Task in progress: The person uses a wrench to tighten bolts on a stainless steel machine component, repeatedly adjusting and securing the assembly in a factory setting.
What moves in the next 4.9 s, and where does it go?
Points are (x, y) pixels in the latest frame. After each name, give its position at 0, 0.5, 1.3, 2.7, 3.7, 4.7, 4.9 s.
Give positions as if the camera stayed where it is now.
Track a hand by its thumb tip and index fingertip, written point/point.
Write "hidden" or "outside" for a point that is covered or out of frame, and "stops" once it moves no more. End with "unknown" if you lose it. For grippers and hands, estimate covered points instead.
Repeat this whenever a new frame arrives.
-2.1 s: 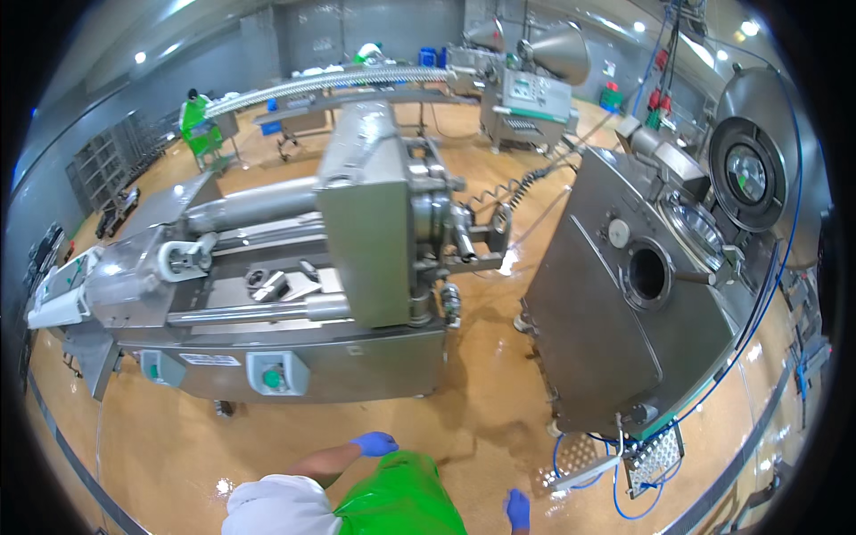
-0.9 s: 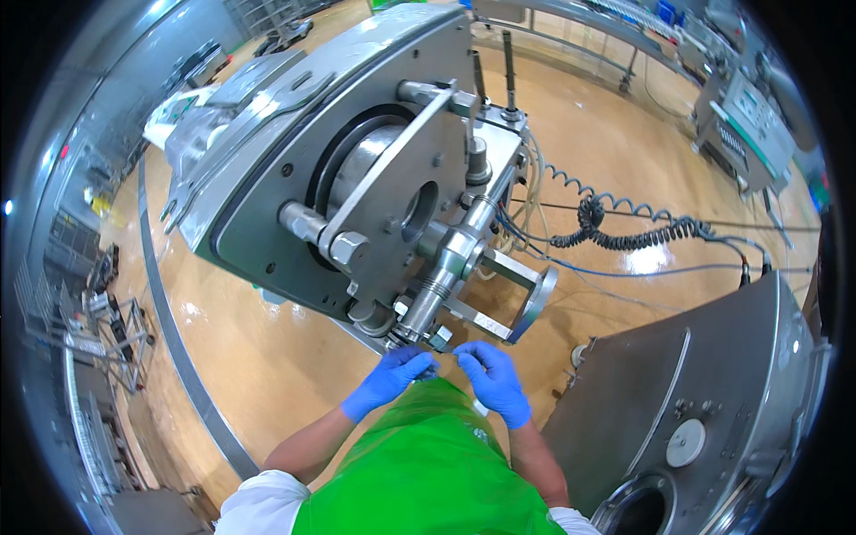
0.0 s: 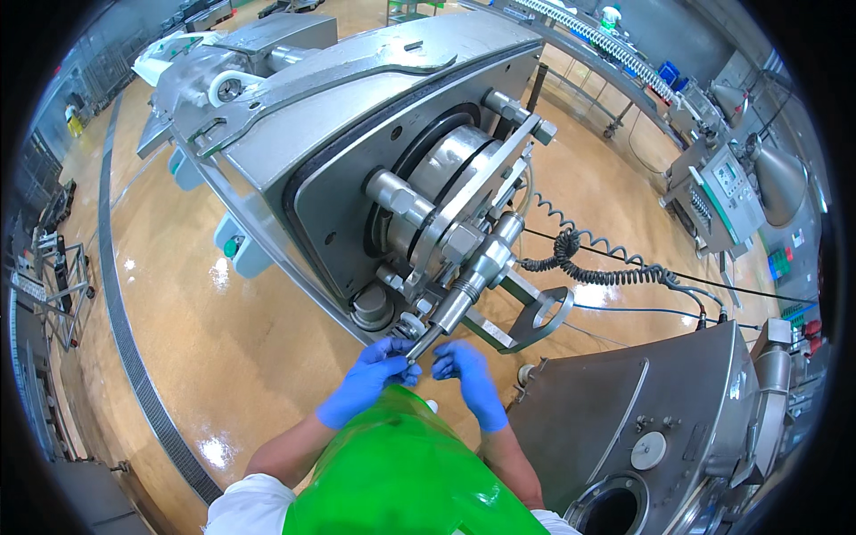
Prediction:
large steel open-ended wrench: (314, 84) (314, 84) (314, 84) (314, 84) (297, 107) (289, 144) (351, 18)
slim steel rod: (421, 345) (393, 395) (278, 289) (261, 145) stops
short steel sleeve: (451, 312) (447, 312) (381, 382) (268, 142) hidden hidden hidden
left hand: (405, 362)/(414, 346) (382, 431)/(394, 419) (264, 322)/(283, 315) (255, 149)/(255, 152) (239, 179)/(250, 167) (256, 266)/(270, 259) (254, 106)/(270, 94)
right hand: (454, 345)/(437, 352) (460, 295)/(433, 296) (405, 373)/(400, 375) (260, 167)/(269, 162) (313, 394)/(319, 366) (437, 278)/(502, 247) (493, 223)/(513, 232)

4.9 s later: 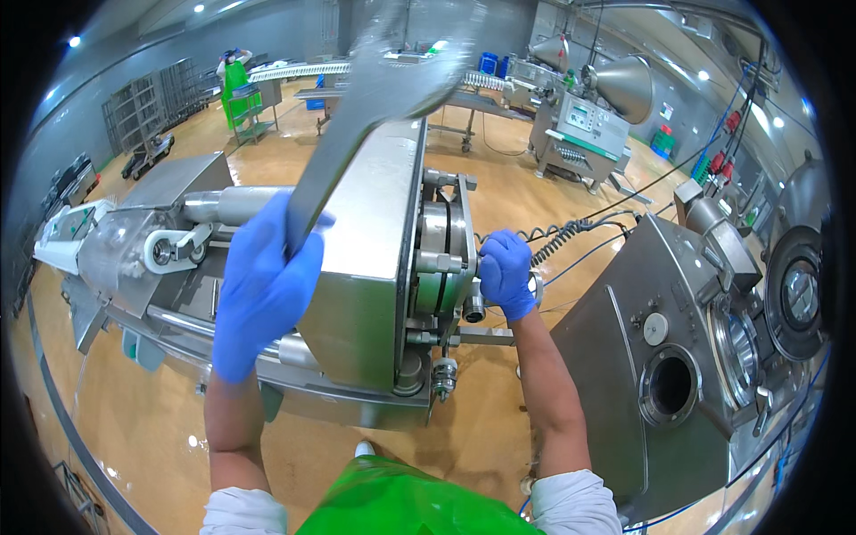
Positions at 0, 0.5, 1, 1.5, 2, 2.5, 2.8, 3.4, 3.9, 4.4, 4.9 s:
large steel open-ended wrench: (334, 150) (357, 183) (355, 187) (354, 192) (357, 193) (361, 190) (355, 190) (359, 190) (358, 192) (362, 189) (365, 188)
left hand: (304, 236)/(311, 224) (351, 203)/(319, 186) (350, 207)/(325, 193) (339, 214)/(315, 197) (341, 212)/(318, 196) (343, 208)/(319, 192) (342, 213)/(320, 193) (340, 207)/(321, 195) (332, 210)/(316, 196) (337, 206)/(320, 196) (341, 206)/(320, 190)
right hand: (465, 253)/(477, 251) (460, 254)/(464, 256) (463, 253)/(465, 273) (446, 268)/(459, 265) (451, 274)/(464, 277) (458, 268)/(475, 257) (452, 272)/(469, 266) (455, 269)/(463, 264) (463, 257)/(468, 268) (448, 270)/(466, 263) (453, 262)/(465, 254)

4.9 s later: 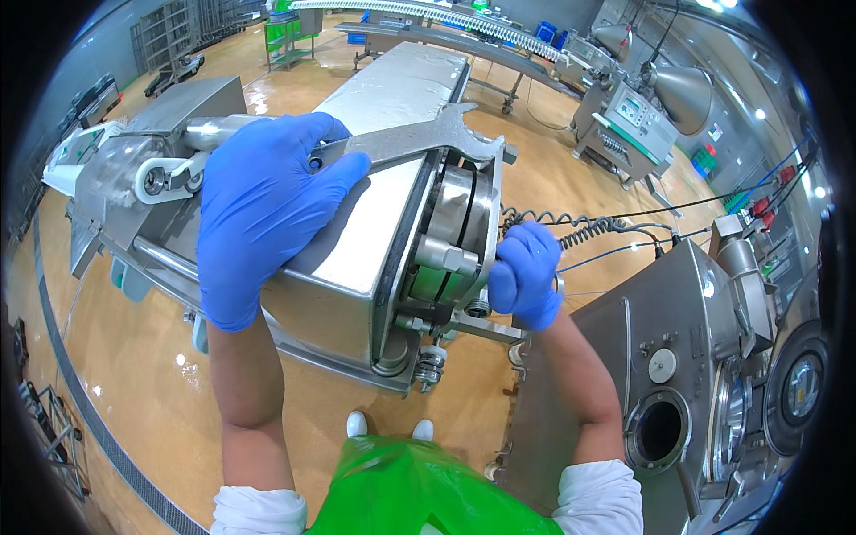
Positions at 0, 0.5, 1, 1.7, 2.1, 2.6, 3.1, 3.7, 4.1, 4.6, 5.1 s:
large steel open-ended wrench: (383, 143) (378, 145) (370, 143) (357, 142) (373, 140) (372, 140) (376, 142) (358, 145) (374, 152) (364, 159) (334, 165)
steel hex cap nut: (510, 154) (510, 154) (510, 154) (510, 154) (510, 154) (510, 154) (510, 154) (510, 154) (506, 158) (501, 153) (488, 158)
left hand: (344, 163)/(322, 136) (340, 163)/(319, 140) (343, 158)/(324, 149) (316, 157)/(307, 140) (343, 157)/(320, 145) (338, 155)/(317, 135) (338, 155)/(322, 133) (324, 161)/(307, 145) (340, 168)/(326, 144) (324, 175)/(317, 145) (302, 195)/(298, 155)
right hand: (478, 257)/(494, 249) (488, 246)/(495, 283) (481, 252)/(470, 288) (428, 324)/(429, 323) (436, 320)/(430, 327) (439, 321)/(439, 324) (436, 322)/(434, 330) (473, 290)/(476, 285) (501, 138)/(496, 161) (509, 127)/(499, 139) (500, 140)/(489, 159)

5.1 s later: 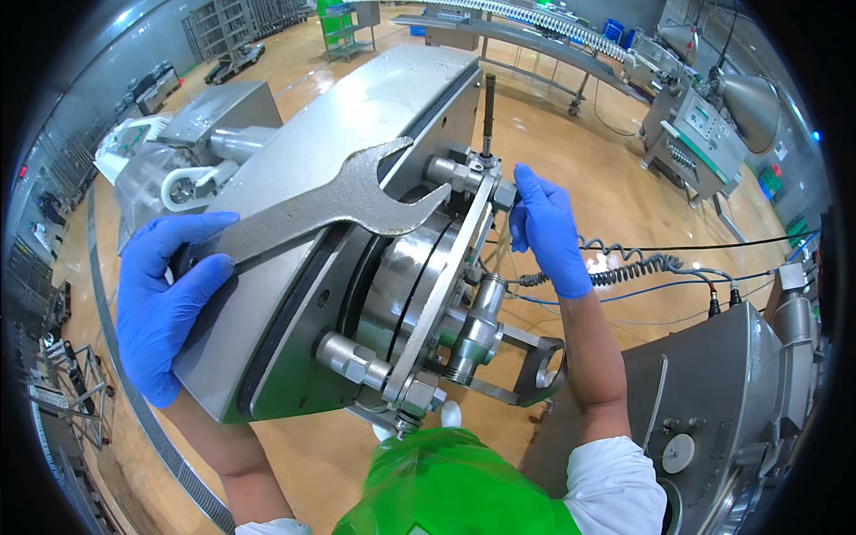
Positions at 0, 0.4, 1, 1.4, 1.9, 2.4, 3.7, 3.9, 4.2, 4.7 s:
large steel open-ended wrench: (274, 227) (314, 206) (315, 210) (290, 218) (274, 229) stops
steel hex cap nut: (419, 397) (419, 397) (419, 397) (419, 397) (419, 397) (423, 396) hidden hidden (391, 403) hidden
steel hex cap nut: (504, 195) (533, 198) (490, 203) stops
left hand: (225, 274)/(223, 229) (264, 248)/(260, 220) (261, 241)/(255, 218) (220, 283)/(220, 233) (262, 495)/(271, 492) (363, 500)/(409, 430) (353, 411)/(389, 394) (329, 413)/(378, 368) (349, 410)/(367, 391) (418, 395)/(403, 382)
right hand: (520, 173)/(508, 195) (560, 180)/(547, 179) (536, 242)/(530, 248) (483, 287)/(476, 309) (457, 277)/(451, 295) (456, 291)/(457, 312) (441, 270)/(441, 299) (443, 279)/(452, 303) (454, 267)/(444, 290) (471, 229)/(496, 193)

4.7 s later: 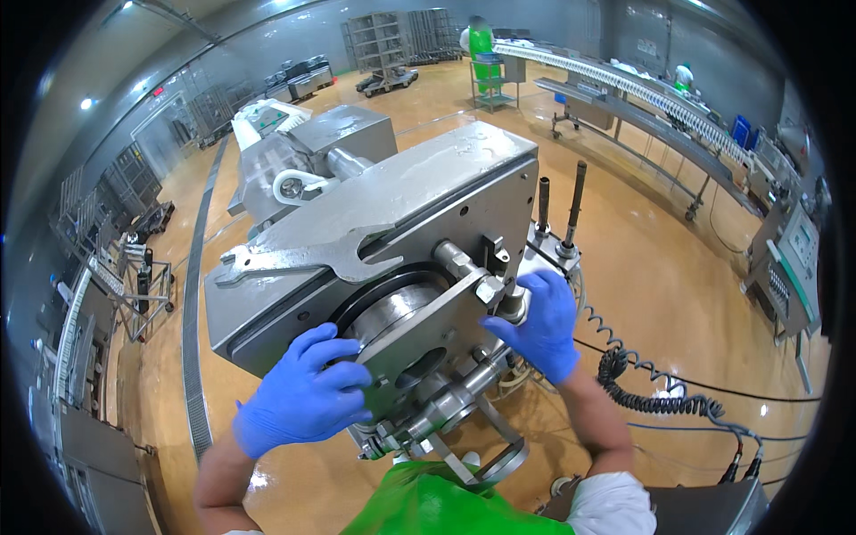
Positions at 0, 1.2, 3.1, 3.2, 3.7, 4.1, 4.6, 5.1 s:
large steel open-ended wrench: (301, 257) (301, 257) (301, 257) (301, 257) (301, 257) (321, 250) (299, 244) (284, 241)
small steel hex nut: hidden hidden hidden hidden hidden (423, 431) (415, 432) (441, 447)
left hand: (361, 418)/(349, 400) (405, 394)/(421, 384) (441, 356)/(440, 337) (436, 396)/(454, 371) (374, 421)/(384, 381) (289, 295)/(301, 241) (290, 298)/(289, 270) (309, 285)/(308, 268)
right hand: (486, 308)/(522, 282) (534, 251)/(523, 291) (523, 380)/(524, 378) (498, 451)/(495, 454) (418, 409)/(416, 416) (431, 423)/(426, 423) (427, 423)/(423, 421) (437, 441)/(447, 431)

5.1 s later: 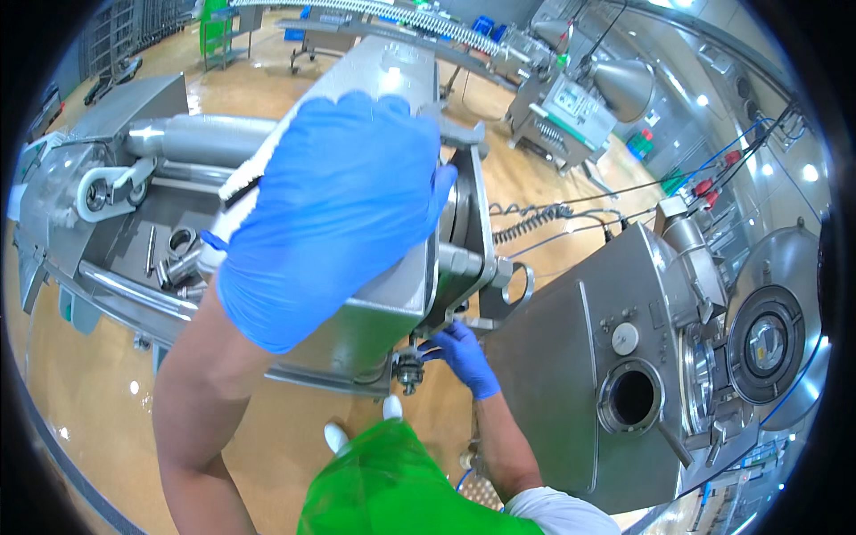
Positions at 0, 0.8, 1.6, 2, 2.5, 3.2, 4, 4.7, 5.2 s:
large steel open-ended wrench: (257, 170) (437, 130) (434, 140) (419, 135) (336, 163) (264, 239) (340, 179) (357, 166) (364, 159)
small steel hex nut: (441, 328) (423, 323) (426, 335) hidden hidden hidden hidden hidden hidden
left hand: (433, 164)/(394, 155) (408, 176)/(383, 168) (406, 171)/(387, 157) (397, 186)/(383, 158) (365, 205)/(334, 181) (278, 236)/(265, 220) (329, 183)/(322, 170) (323, 178)/(320, 167) (331, 175)/(329, 163)
right hand: (438, 325)/(429, 317) (425, 311)/(408, 324) (417, 321)/(411, 316) (417, 337)/(419, 366) (403, 243)/(397, 250) (382, 246)/(381, 261) (400, 238)/(398, 251) (413, 235)/(402, 243) (410, 242)/(400, 241)

